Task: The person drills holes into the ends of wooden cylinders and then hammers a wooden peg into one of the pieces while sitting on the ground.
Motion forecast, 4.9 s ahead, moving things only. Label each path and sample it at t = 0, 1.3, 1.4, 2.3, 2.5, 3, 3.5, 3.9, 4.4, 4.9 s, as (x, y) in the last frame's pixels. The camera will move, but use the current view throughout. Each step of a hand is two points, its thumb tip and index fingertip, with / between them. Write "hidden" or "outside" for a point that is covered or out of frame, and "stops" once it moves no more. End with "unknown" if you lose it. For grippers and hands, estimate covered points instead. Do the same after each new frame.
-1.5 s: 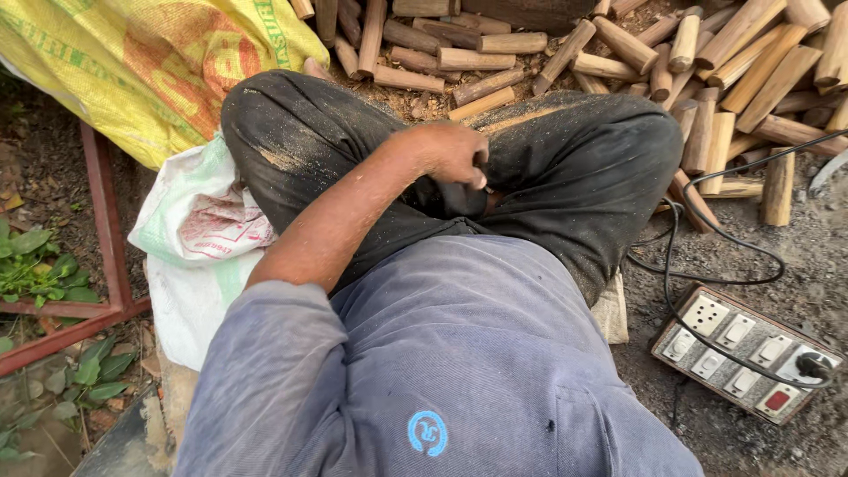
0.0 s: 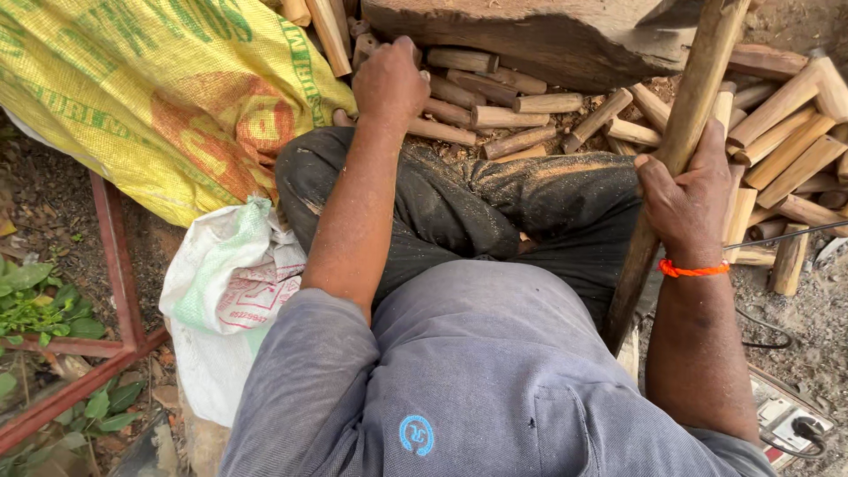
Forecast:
adze with long wooden handle: (680, 139) (686, 162) (693, 163) (706, 144) (697, 140) (567, 55) outside outside (599, 53) (658, 60)
short wooden cylinder with drilled end: (510, 118) (510, 118) (510, 118) (499, 55) outside outside outside outside outside outside
left hand: (433, 76)/(415, 55) (501, 128)/(514, 92) (491, 125)/(496, 90) (451, 37)/(466, 26) outside outside outside outside outside outside
right hand: (646, 158)/(682, 120) (658, 157)/(693, 115) (660, 153)/(693, 117) (667, 159)/(724, 97) (657, 156)/(737, 63) (549, 104)/outside (533, 89)/outside (511, 71)/outside (476, 62)/outside (524, 62)/outside

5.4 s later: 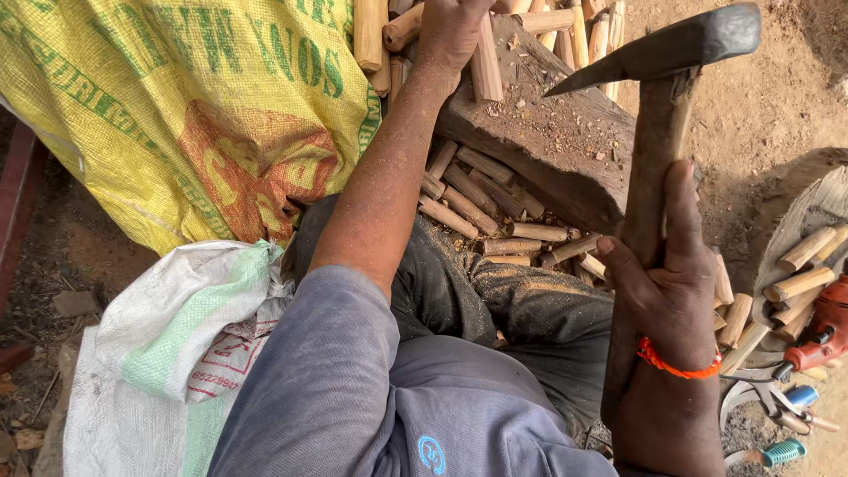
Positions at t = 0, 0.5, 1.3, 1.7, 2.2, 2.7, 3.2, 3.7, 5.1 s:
adze with long wooden handle: (652, 192) (775, 245) (625, 178) (568, 187) (786, 251) (791, 317) (618, 213) (769, 337) (622, 185)
short wooden cylinder with drilled end: (485, 57) (485, 68) (498, 66) (494, 69) (494, 65) (493, 65) (490, 67) (496, 83) (504, 76)
left hand: outside (500, 1)/(493, 16) (506, 1)/(500, 10) outside/(493, 11) (507, 5)/outside (505, 8)/outside outside/(496, 13) (501, 17)/(501, 21) (513, 4)/(507, 13)
right hand: (602, 238)/(682, 164) (613, 240)/(692, 168) (590, 227)/(653, 143) (559, 217)/(599, 135) (620, 240)/(719, 172) (676, 248)/(777, 195) (581, 240)/(636, 165) (765, 272)/(789, 266) (585, 233)/(649, 154)

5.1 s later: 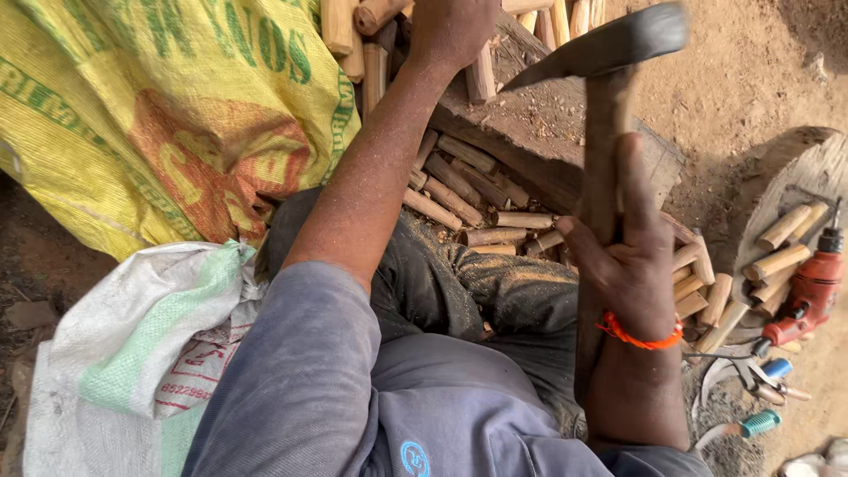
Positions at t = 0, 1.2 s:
adze with long wooden handle: (603, 179) (786, 248)
right hand: (566, 227)/(631, 148) (627, 244)/(764, 178)

